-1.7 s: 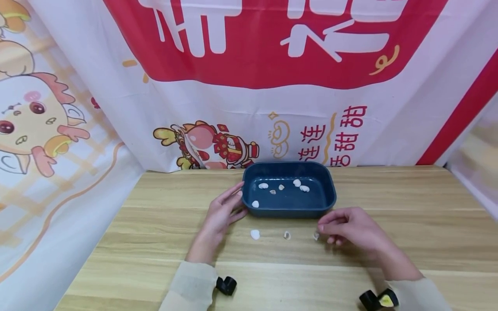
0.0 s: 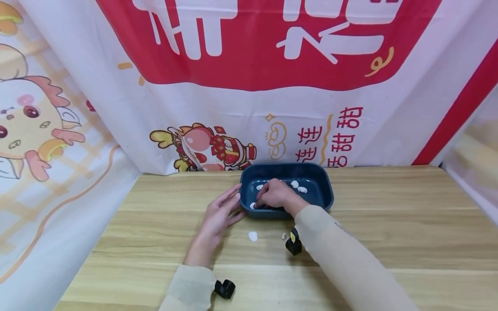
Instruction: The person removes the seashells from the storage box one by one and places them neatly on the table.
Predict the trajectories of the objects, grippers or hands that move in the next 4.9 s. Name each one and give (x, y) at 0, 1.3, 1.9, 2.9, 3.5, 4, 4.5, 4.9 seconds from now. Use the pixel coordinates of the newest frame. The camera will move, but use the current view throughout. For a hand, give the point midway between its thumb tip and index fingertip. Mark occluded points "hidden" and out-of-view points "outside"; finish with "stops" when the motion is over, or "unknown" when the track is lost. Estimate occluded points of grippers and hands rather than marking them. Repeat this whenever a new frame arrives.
white rounded seashell: (252, 206) (252, 206) (252, 206) hidden (251, 206) (253, 198) (256, 192) (261, 197)
right hand: (252, 201) (250, 203) (248, 203) (249, 204) (249, 202) (250, 193) (255, 187) (259, 192)

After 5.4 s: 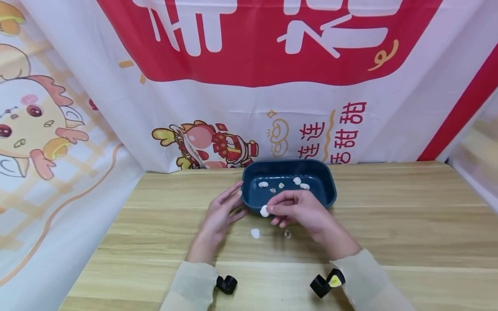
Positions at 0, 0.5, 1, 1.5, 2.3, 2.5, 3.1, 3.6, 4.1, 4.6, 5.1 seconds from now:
white rounded seashell: (265, 211) (267, 230) (263, 246) (257, 258) stops
right hand: (264, 206) (266, 225) (262, 241) (253, 254) (254, 253) (254, 252) (254, 252) (254, 253) (254, 253) (261, 235) (272, 222)

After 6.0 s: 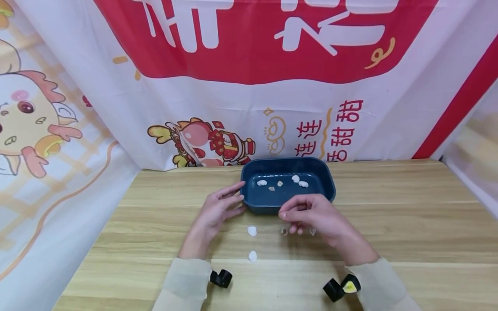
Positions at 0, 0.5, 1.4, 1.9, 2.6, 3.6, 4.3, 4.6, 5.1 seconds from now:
right hand: (277, 212) (285, 192) (275, 179) (276, 181) stops

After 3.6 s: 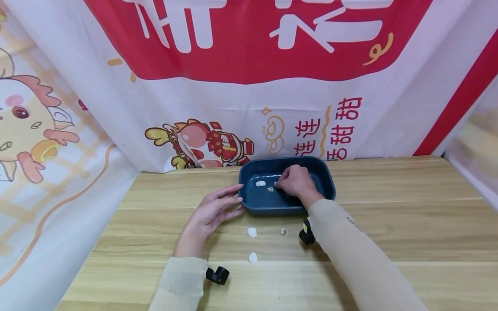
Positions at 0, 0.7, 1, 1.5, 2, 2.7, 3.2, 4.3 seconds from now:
small cream seashell: (275, 184) (275, 184) (275, 184) (274, 185) (273, 185) (270, 182) (267, 179) (281, 244)
right hand: (274, 184) (273, 184) (273, 183) (272, 183) (271, 184) (269, 181) (266, 177) (279, 239)

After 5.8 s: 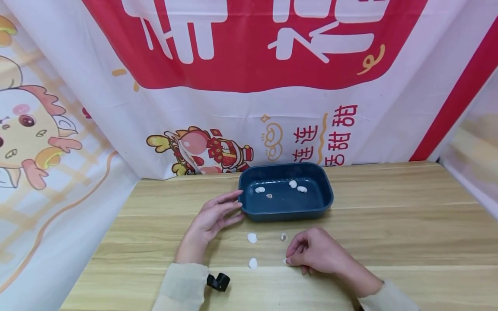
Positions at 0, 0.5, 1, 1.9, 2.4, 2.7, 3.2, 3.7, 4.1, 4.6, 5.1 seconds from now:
right hand: (282, 259) (283, 259) (283, 259) (284, 250) (291, 224) (278, 206) (266, 192) stops

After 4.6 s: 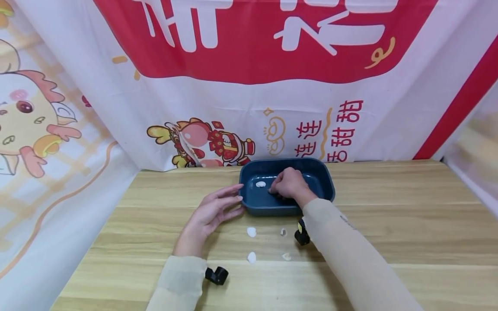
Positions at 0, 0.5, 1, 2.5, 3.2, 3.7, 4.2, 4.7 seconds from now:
small tan seashell: (270, 191) (270, 192) (268, 189) (268, 182) (274, 174) (283, 191) (292, 215) (307, 242)
right hand: (267, 189) (268, 191) (266, 190) (266, 182) (271, 172) (282, 189) (290, 212) (305, 243)

